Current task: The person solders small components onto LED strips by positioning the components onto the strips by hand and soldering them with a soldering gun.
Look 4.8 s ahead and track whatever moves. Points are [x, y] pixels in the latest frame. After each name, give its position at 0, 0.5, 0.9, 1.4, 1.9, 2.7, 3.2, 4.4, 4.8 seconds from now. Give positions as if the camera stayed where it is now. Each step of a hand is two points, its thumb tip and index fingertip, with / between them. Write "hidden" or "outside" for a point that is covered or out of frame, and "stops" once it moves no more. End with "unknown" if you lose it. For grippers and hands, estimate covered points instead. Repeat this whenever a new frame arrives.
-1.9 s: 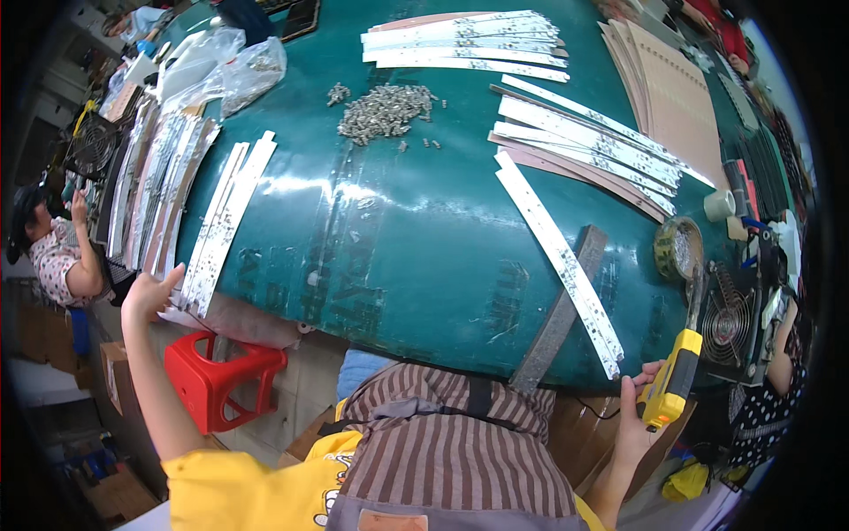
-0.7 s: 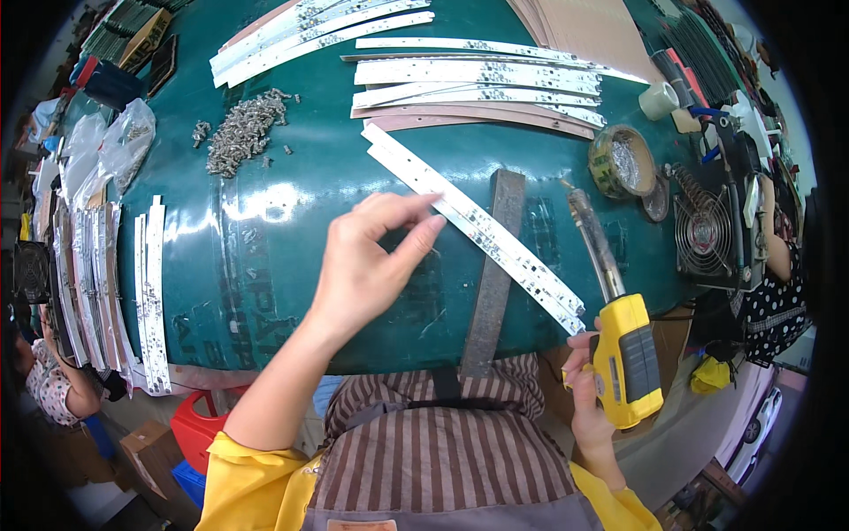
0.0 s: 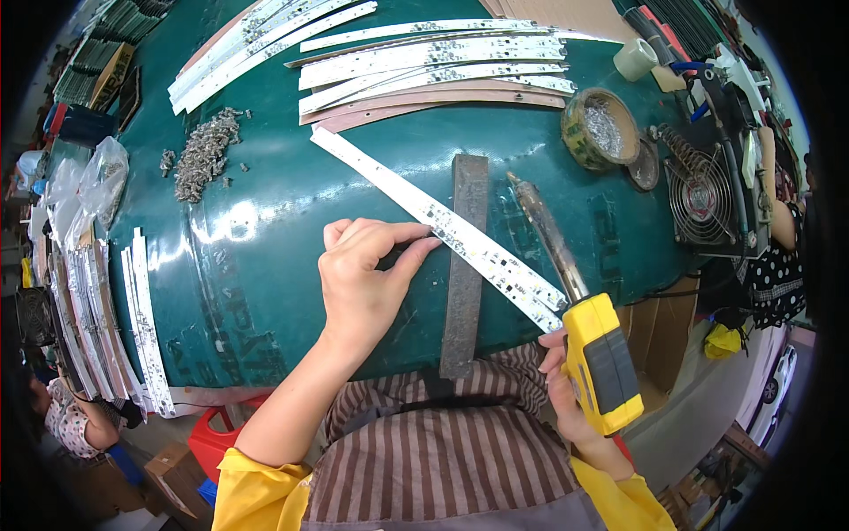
yellow soldering gun: [593, 325] [589, 326] [564, 322] [558, 316] [583, 317] [634, 292] [615, 328] [589, 338] [590, 336]
white LED strip: [447, 231] [445, 230] [440, 230] [435, 224] [436, 224] [447, 223] [431, 253] [411, 290] [411, 289]
small electronic component: [435, 235] [435, 236] [433, 235] [432, 234] [433, 236] [442, 231] [423, 260] hidden hidden
small electronic component: [225, 182] [225, 182] [225, 182] [225, 182] [225, 182] hidden hidden [406, 239] [405, 239]
left hand: [425, 242]/[419, 230] [427, 243]/[421, 233] [423, 240]/[417, 235] [428, 242]/[418, 236] [427, 244]/[417, 238] [251, 187]/[236, 184] [246, 168]/[239, 164] [400, 249]/[399, 236] [394, 252]/[403, 238]
right hand: [539, 375]/[559, 338] [540, 378]/[551, 352] [531, 382]/[543, 351] [543, 375]/[557, 329] [553, 379]/[559, 332] [551, 339]/[582, 304] [524, 380]/[538, 357] [509, 383]/[528, 364] [513, 381]/[540, 354]

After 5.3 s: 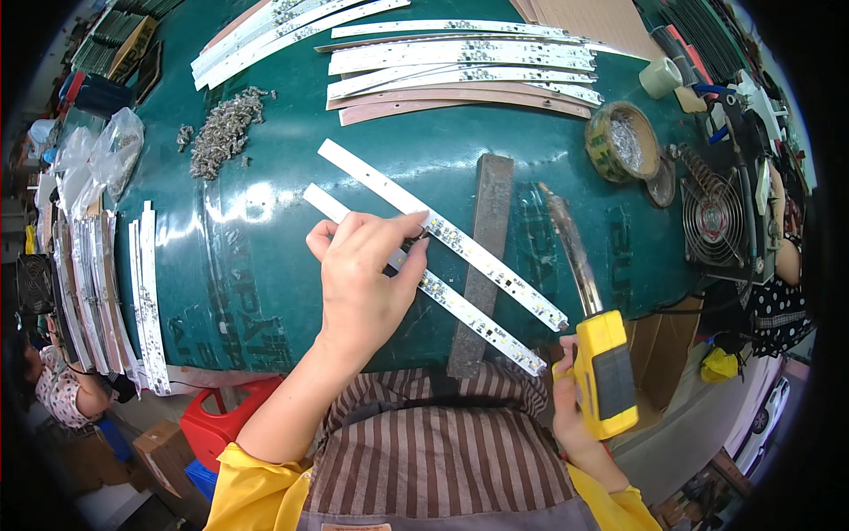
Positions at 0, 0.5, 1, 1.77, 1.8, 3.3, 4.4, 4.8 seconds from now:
yellow soldering gun: [601, 340] [558, 308] [561, 308] [592, 286] [588, 287] [611, 286] [622, 301] [644, 331]
white LED strip: [427, 281] [427, 281] [427, 281] [427, 281] [427, 281] [177, 268] hidden hidden
white LED strip: [444, 231] [444, 231] [444, 231] [444, 231] [444, 231] [175, 261] hidden hidden
left hand: [413, 247]/[420, 219] [415, 249]/[384, 175] [417, 247]/[389, 177] [412, 298]/[401, 259] [418, 318]/[410, 283] [239, 358]/[242, 350] [349, 189]/[343, 119] [449, 130]/[455, 25]
right hand: [547, 375]/[572, 346] [547, 362]/[559, 324] [545, 365]/[561, 325] [544, 334]/[577, 305] [543, 331]/[577, 301] [550, 354]/[577, 303] [562, 357]/[592, 319] [584, 373]/[619, 343]

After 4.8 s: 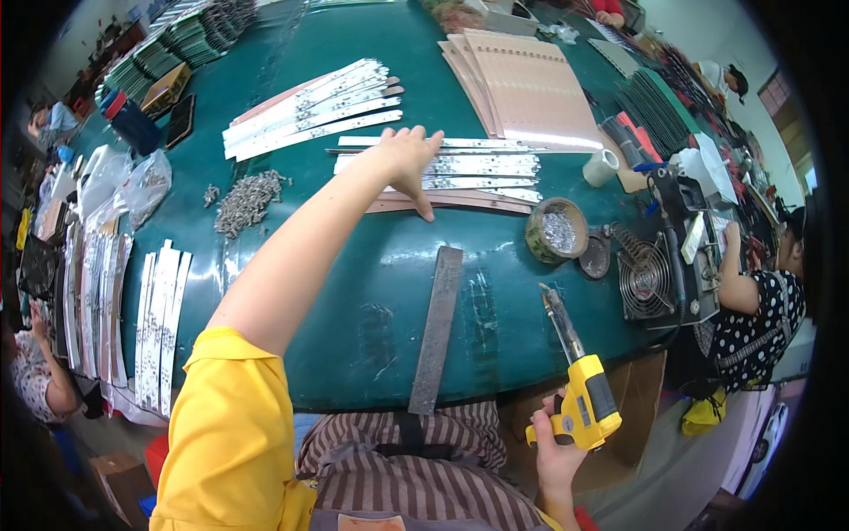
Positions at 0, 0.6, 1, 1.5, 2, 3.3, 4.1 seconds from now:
yellow soldering gun: [585, 378] [593, 371] [589, 372] [592, 373] [624, 371] [536, 329] [577, 324]
bunch of white LED strips: [440, 170] [438, 170] [436, 163] [433, 149] [426, 281] [419, 284] [421, 286]
left hand: [422, 224]/[435, 134] [422, 191]/[443, 148] [427, 181]/[442, 156] [412, 150]/[436, 129] [399, 299]/[436, 253] [380, 291]/[401, 271] [377, 326]/[394, 317]
right hand: [533, 418]/[563, 391] [544, 408]/[571, 384] [544, 409]/[569, 385] [545, 409]/[568, 386] [572, 399]/[593, 380] [521, 359]/[547, 338] [526, 359]/[560, 341]

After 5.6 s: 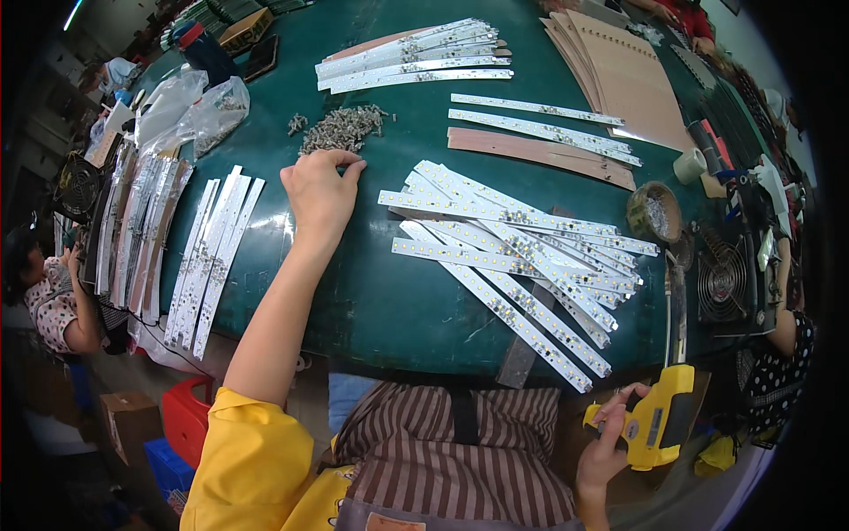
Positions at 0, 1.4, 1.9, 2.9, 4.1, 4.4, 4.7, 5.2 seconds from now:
yellow soldering gun: [673, 389] [653, 382] [644, 387] [601, 407] [591, 405] stops
small electronic component: hidden [349, 177] [343, 189] [485, 309] stops
left hand: [360, 162]/[352, 159] [344, 186]/[340, 170] [342, 194]/[336, 184] [472, 314]/[481, 301] [474, 312]/[477, 303] [471, 316]/[480, 305] [471, 311]/[477, 302] [475, 309]/[479, 303]
right hand: [610, 409]/[635, 387] [598, 408]/[618, 384] [591, 414]/[609, 389] [557, 427]/[562, 417] [548, 433]/[554, 423] stops

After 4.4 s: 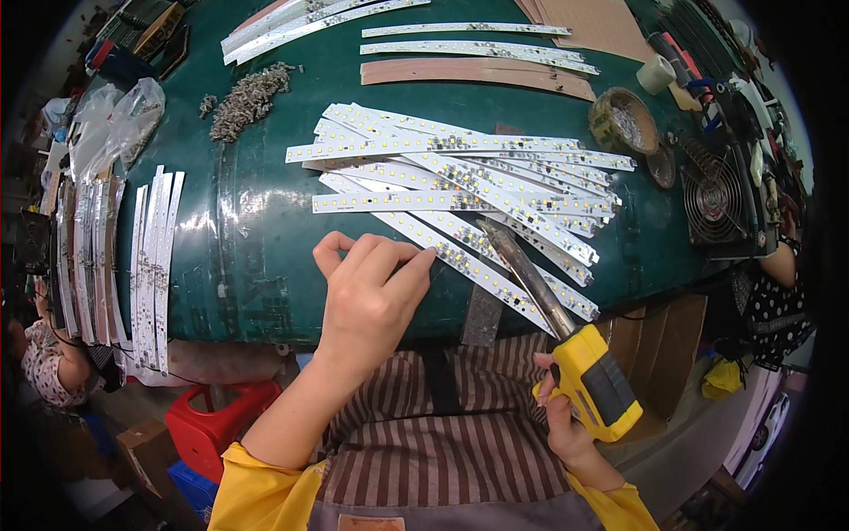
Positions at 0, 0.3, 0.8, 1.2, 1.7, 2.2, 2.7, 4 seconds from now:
yellow soldering gun: [582, 353] [582, 353] [580, 353] [579, 350] [575, 350] [554, 352] [547, 346] [636, 330]
left hand: [420, 270]/[427, 256] [420, 264]/[422, 254] [424, 262]/[425, 254] [425, 264]/[429, 251] [423, 269]/[434, 253] [417, 272]/[412, 260] [415, 272]/[411, 263] [419, 270]/[417, 258]
right hand: [537, 393]/[542, 383] [537, 391]/[543, 381] [536, 391]/[543, 381] [534, 391]/[544, 373] [533, 391]/[541, 374] [520, 396]/[527, 378] [520, 393]/[527, 370] [544, 358]/[585, 321]

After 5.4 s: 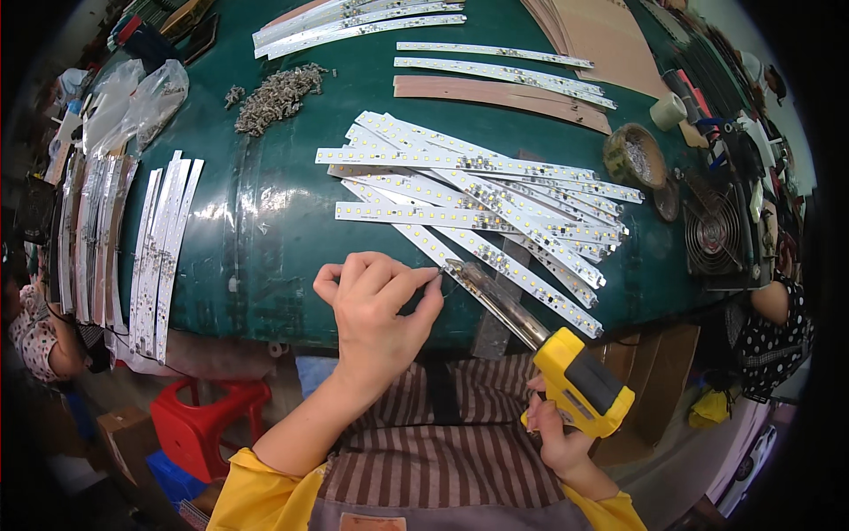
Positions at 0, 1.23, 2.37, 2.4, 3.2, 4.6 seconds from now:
yellow soldering gun: [562, 356] [621, 361] [599, 352] [599, 352] [612, 355] [619, 352]
left hand: [428, 284]/[428, 276] [430, 285]/[431, 274] [434, 281]/[436, 271] [434, 281]/[436, 271] [426, 285]/[425, 271] [358, 142]/[383, 124]
right hand: [539, 401]/[540, 374] [549, 399]/[575, 363] [541, 362]/[558, 342] [541, 362]/[558, 342] [534, 371]/[567, 341] [560, 367]/[571, 344]

